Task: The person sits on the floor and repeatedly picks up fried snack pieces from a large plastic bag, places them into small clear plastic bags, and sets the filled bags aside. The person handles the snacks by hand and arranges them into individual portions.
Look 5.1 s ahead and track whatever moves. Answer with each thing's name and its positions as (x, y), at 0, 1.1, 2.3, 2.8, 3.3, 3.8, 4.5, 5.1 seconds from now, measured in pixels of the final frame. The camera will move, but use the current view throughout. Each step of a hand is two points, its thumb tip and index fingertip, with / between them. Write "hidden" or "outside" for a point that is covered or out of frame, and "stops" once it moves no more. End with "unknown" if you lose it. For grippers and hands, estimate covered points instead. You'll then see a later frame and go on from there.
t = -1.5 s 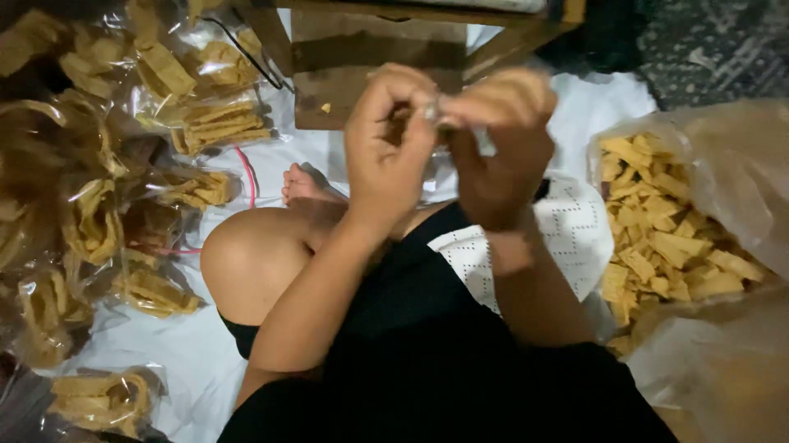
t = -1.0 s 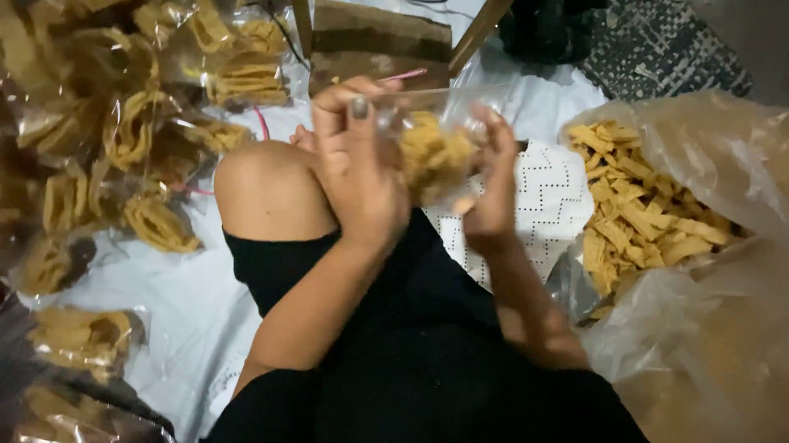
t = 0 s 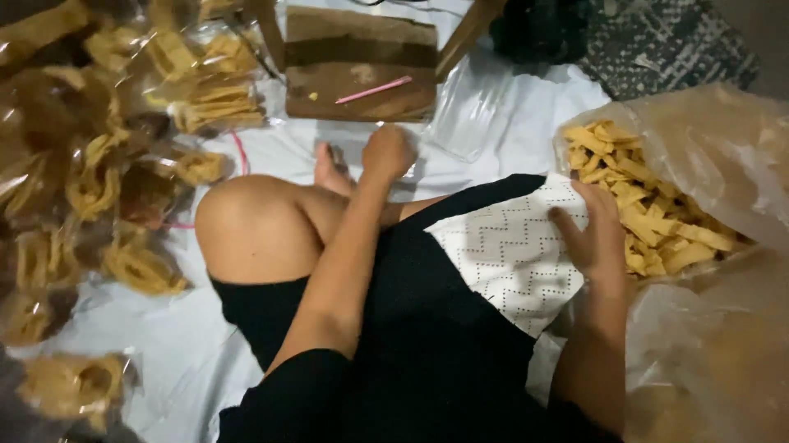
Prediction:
small clear plastic bag: (385, 148) (411, 201) (477, 216) (434, 169) (422, 157) (440, 173) (424, 164) (427, 171)
small stack of yellow snack strips: hidden hidden hidden (639, 226) (635, 165) (477, 147) (445, 149) (447, 155)
left hand: (403, 145)/(400, 143) (414, 179)/(417, 179) (452, 220)/(452, 213) (416, 156)/(417, 147) (429, 173)/(432, 168) (448, 183)/(448, 180) (426, 185)/(426, 128) (431, 185)/(429, 131)
right hand: (546, 210)/(566, 186) (438, 200)/(436, 182) (515, 202)/(511, 211) (630, 239)/(633, 229) (641, 171)/(615, 159) (450, 138)/(468, 119) (568, 159)/(580, 145) (635, 194)/(645, 187)

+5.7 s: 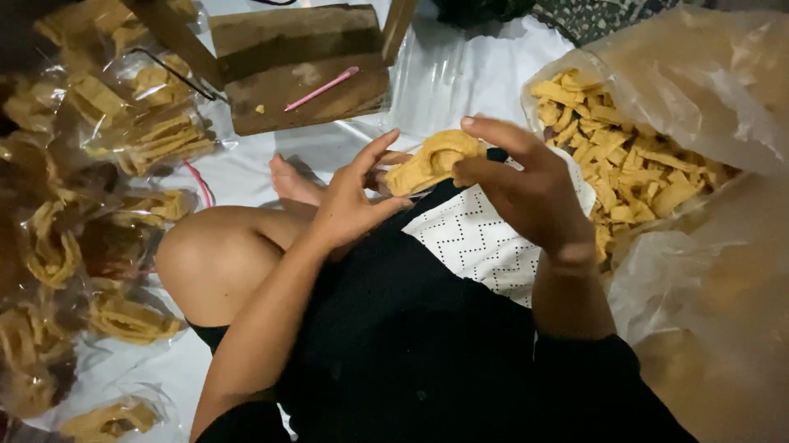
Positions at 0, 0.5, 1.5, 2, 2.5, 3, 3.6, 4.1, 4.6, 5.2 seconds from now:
small clear plastic bag: (404, 187) (403, 178) (381, 178) (385, 185) (371, 187) (392, 202) (399, 192) (412, 195) (406, 177) (393, 167)
small stack of yellow snack strips: (407, 180) (396, 182) hidden hidden hidden (398, 219) (399, 216) (400, 214) (392, 202) (401, 189)
curled yellow snack pieces: (441, 156) (418, 159) (384, 161) (394, 164) (370, 172) (389, 176) (417, 178) (410, 186) (404, 171) (385, 167)
left hand: (412, 202)/(396, 131) (407, 196)/(400, 133) (388, 182)/(377, 126) (402, 202)/(381, 124) (403, 198)/(365, 115) (373, 194)/(379, 124) (405, 214)/(407, 146) (415, 206)/(420, 157) (410, 190)/(415, 146) (385, 168)/(392, 138)
right hand: (468, 167)/(461, 167) (437, 175)/(420, 133) (384, 171)/(382, 143) (439, 138)/(424, 116) (391, 165)/(389, 165) (395, 177)/(398, 182) (442, 166)/(444, 165) (433, 159)/(432, 161) (441, 142)/(441, 151) (584, 103)/(581, 118)

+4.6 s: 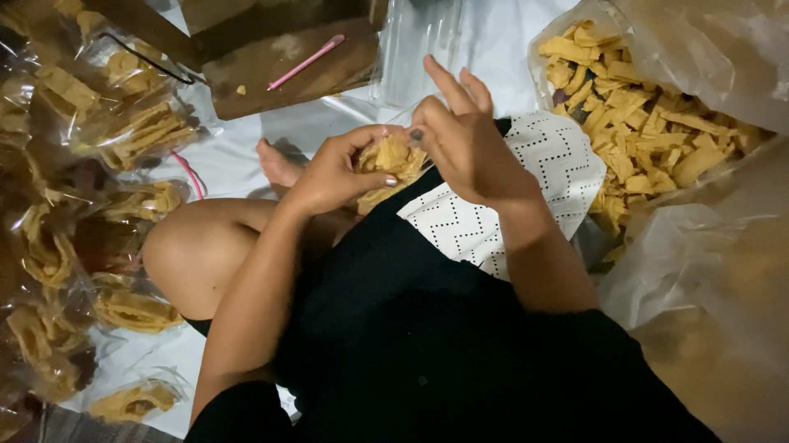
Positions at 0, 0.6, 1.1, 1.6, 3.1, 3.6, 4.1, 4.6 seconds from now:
small clear plastic bag: (388, 166) (376, 153) (364, 125) (384, 164) (356, 180) (320, 134) (298, 85) (304, 96)
small stack of yellow snack strips: (377, 192) (387, 177) (384, 164) hidden hidden hidden hidden hidden
curled yellow snack pieces: (388, 158) (367, 154) (360, 137) (379, 162) hidden hidden hidden hidden
flat yellow snack piece: hidden hidden hidden (602, 65) (355, 186) (322, 142) (298, 85) (307, 101)
left hand: (395, 178)/(399, 129) (366, 156)/(374, 121) (372, 151)/(353, 89) (395, 189)/(383, 106) (347, 216)/(347, 166) (270, 163)/(284, 153) (261, 86)/(267, 77) (278, 105)/(246, 78)
right hand: (422, 128)/(423, 137) (591, 70)/(588, 88) (597, 83)/(598, 87) (594, 84)/(612, 66) (398, 167)/(383, 162) (396, 157)/(390, 156) (347, 74)/(338, 68) (341, 67)/(344, 70)

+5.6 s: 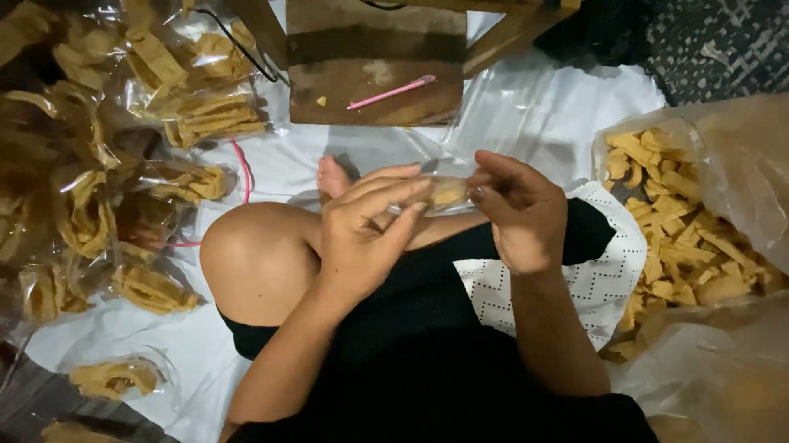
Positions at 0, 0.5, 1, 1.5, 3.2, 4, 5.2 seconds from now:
small clear plastic bag: (444, 193) (419, 129) (411, 79) (407, 75) hidden hidden hidden
small clear plastic bag: hidden hidden hidden hidden hidden (386, 160) (527, 309)
small stack of yellow snack strips: hidden (414, 160) (417, 120) (416, 115) hidden hidden hidden
curled yellow snack pieces: hidden (402, 144) (396, 104) (395, 100) hidden hidden hidden
flat yellow snack piece: (445, 192) (434, 105) (415, 48) (414, 43) hidden hidden hidden
left hand: (415, 198)/(430, 188) (388, 70)/(385, 79) (361, 10)/(360, 6) (358, 0)/(357, 0) outside/(28, 350) (395, 166)/(394, 158) (507, 315)/(502, 314)
right hand: (477, 186)/(476, 162) (488, 74)/(487, 87) (471, 15)/(466, 32) (470, 6)/(464, 20) (611, 283)/(643, 205) (616, 281)/(628, 239) (678, 274)/(687, 254)

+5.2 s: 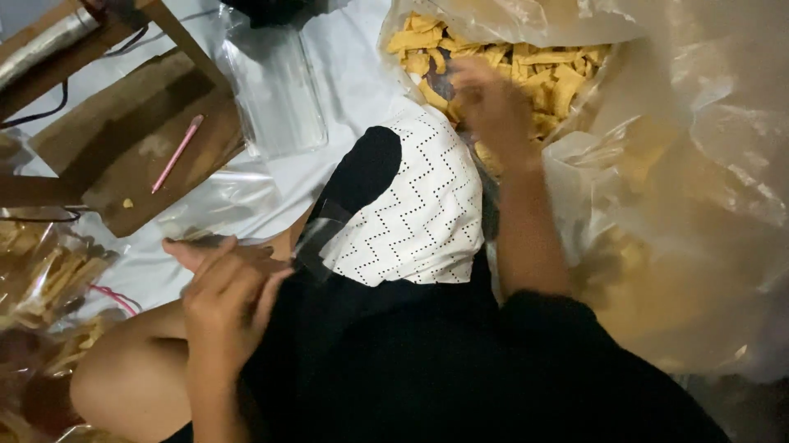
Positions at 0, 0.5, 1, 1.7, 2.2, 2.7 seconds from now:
small clear plastic bag: (302, 250) (243, 257) (185, 257) (236, 245) (213, 278) (211, 250)
handful of yellow snack strips: hidden hidden (472, 102) (170, 206) (182, 254) (194, 217)
left hand: (285, 269)/(276, 272) (221, 271)/(217, 279) (167, 265)/(165, 273) (242, 238)/(234, 232) (199, 265)/(197, 265) (208, 245)/(209, 245)
right hand: (462, 117)/(458, 95) (457, 112)/(452, 104) (456, 117)/(452, 112) (169, 226)/(178, 163) (199, 289)/(177, 251) (200, 222)/(197, 198)

